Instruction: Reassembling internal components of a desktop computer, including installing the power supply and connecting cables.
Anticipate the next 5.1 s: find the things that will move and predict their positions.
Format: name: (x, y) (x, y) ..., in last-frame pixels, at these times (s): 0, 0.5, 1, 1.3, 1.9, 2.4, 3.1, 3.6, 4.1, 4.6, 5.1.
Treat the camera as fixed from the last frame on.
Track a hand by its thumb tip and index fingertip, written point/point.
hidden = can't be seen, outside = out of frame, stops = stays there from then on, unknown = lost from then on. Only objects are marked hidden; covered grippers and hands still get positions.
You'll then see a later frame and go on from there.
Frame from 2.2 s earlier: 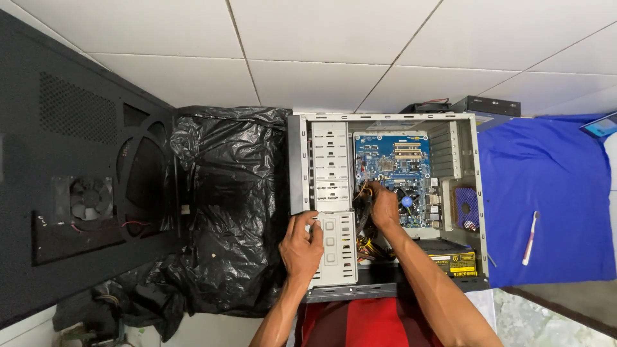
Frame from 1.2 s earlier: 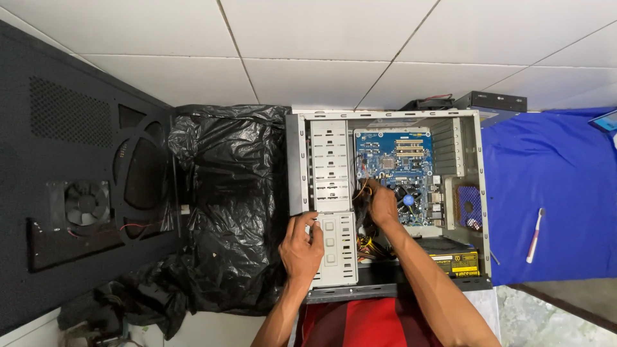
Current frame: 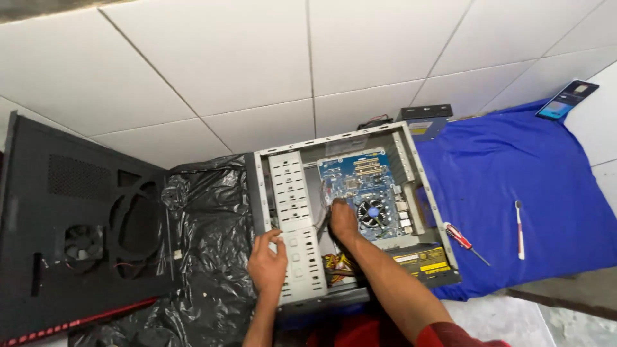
grey optical disc drive: (425, 122) (425, 122) (425, 122) (417, 122) (492, 135) (403, 215) (341, 260) (194, 288) outside (202, 334) (213, 320)
left hand: (277, 244)/(278, 233) (315, 258)/(306, 240) (318, 263)/(309, 244) (321, 261)/(311, 243) (324, 260)/(316, 245) (374, 244)/(376, 227) (310, 314)/(312, 285) (167, 324)/(128, 282) outside/(177, 338) outside/(186, 332) (214, 335)/(207, 314)
right hand: (337, 212)/(337, 210) (430, 206)/(425, 198) (447, 129)/(444, 108) (430, 132)/(429, 113) (513, 156)/(515, 139) (452, 218)/(419, 207) (378, 234)/(355, 226) (233, 285)/(224, 242) outside/(130, 343) (225, 335)/(229, 316) (236, 320)/(231, 306)

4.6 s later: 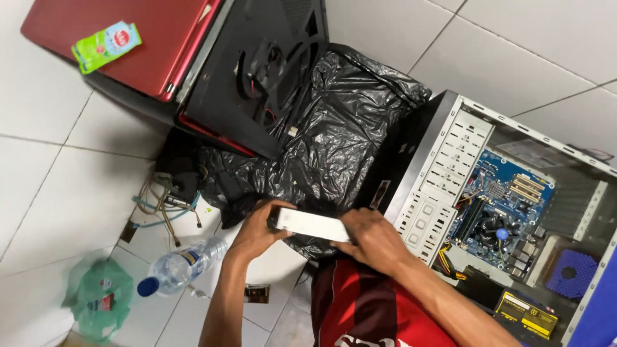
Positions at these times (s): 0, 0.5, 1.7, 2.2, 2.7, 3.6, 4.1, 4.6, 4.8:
grey optical disc drive: (310, 225) (318, 218) (335, 220) (339, 223) (351, 224) (371, 226) hidden hidden hidden
left hand: (291, 238)/(293, 210) (308, 228)/(313, 208) (317, 223)/(320, 207) (313, 224)/(323, 208) (337, 228)/(345, 211) (360, 237)/(376, 218) (361, 235)/(369, 216) (359, 230)/(365, 208) (361, 229)/(375, 203)
right hand: (334, 243)/(345, 231) (338, 234)/(345, 221) (382, 199)/(379, 194) (420, 253)/(419, 249) (415, 257)/(413, 250) (449, 268)/(452, 257) (441, 264)/(437, 259) stops

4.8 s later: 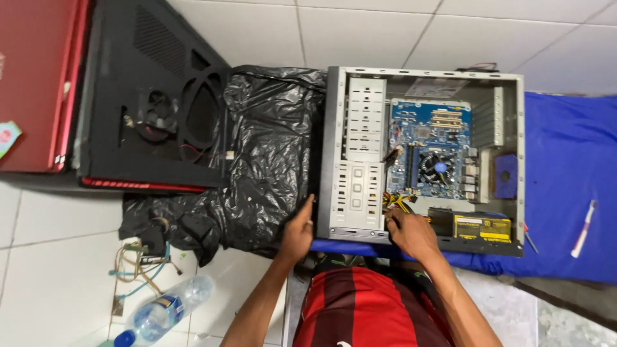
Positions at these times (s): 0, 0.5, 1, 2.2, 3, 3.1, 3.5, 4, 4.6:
left hand: (307, 224)/(309, 195) (309, 221)/(316, 190) (309, 205)/(314, 186) (314, 203)/(311, 196) (312, 205)/(322, 208) (315, 202)/(324, 204) (324, 199)/(311, 192) (317, 206)/(303, 194) (370, 197)/(334, 186)
right hand: (389, 223)/(388, 221) (388, 224)/(389, 219) (391, 222)/(393, 219) (393, 218)/(396, 210) (391, 208)/(374, 192) (391, 202)/(374, 189) (420, 212)/(410, 204) (528, 199)/(515, 188) (523, 203)/(521, 188)

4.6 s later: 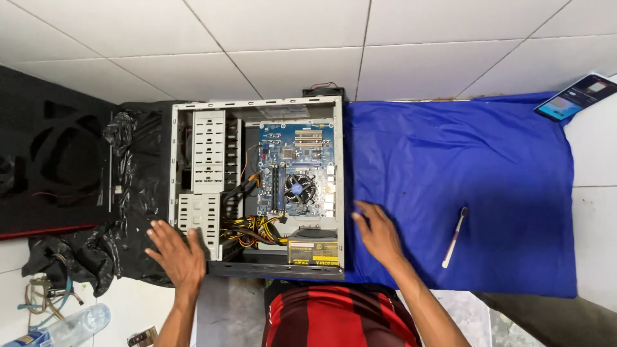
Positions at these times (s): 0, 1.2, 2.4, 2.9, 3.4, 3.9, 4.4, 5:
black square case fan: (323, 93) (323, 93) (380, 97) (360, 98) (359, 84) (395, 44) (406, 79) (270, 176)
open desktop computer case: (258, 186) (258, 186) (258, 186) (258, 186) (264, 183) (260, 173) stops
left hand: (190, 229)/(161, 221) (315, 251)/(296, 228) (305, 218)/(296, 184) (311, 150)/(313, 127) (300, 101)/(306, 94) (299, 97)/(306, 95) (316, 92)/(313, 59) (225, 241)/(229, 203)
right hand: (357, 219)/(360, 202) (373, 160)/(371, 148) (409, 106)/(407, 97) (373, 104)/(379, 100) (373, 93)/(381, 91) (414, 74)/(420, 70) (449, 107)/(464, 95) (324, 172)/(320, 132)

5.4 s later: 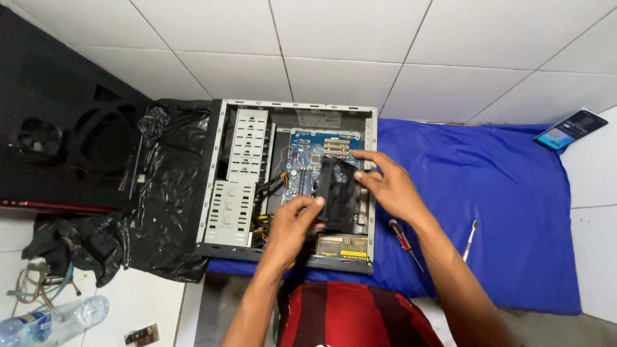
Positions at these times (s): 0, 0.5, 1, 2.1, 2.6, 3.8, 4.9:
black square case fan: (338, 195) (353, 190) (365, 193) hidden hidden hidden hidden
left hand: (322, 204)/(324, 211) (353, 202)/(350, 203) (369, 210)/(368, 209) (375, 220)/(370, 213) (371, 220)/(366, 215) stops
right hand: (362, 179)/(357, 156) (428, 251)/(429, 241) (426, 255)/(425, 251) (416, 241)/(418, 237) (385, 227)/(385, 220) (377, 228)/(376, 224) (382, 225)/(381, 223)

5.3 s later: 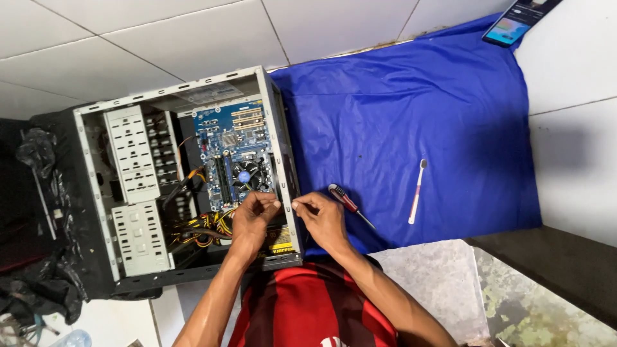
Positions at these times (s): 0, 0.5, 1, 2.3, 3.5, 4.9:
black square case fan: hidden (273, 183) (276, 183) (269, 174) (267, 173) (270, 180)
small screw: (292, 202) (290, 205) (286, 215) (286, 205) (291, 205) (289, 198)
right hand: (295, 205)/(293, 202) (293, 206)/(290, 203) (288, 217)/(291, 207) (282, 209)/(294, 199) (289, 209)/(295, 203) (295, 200)/(288, 199)

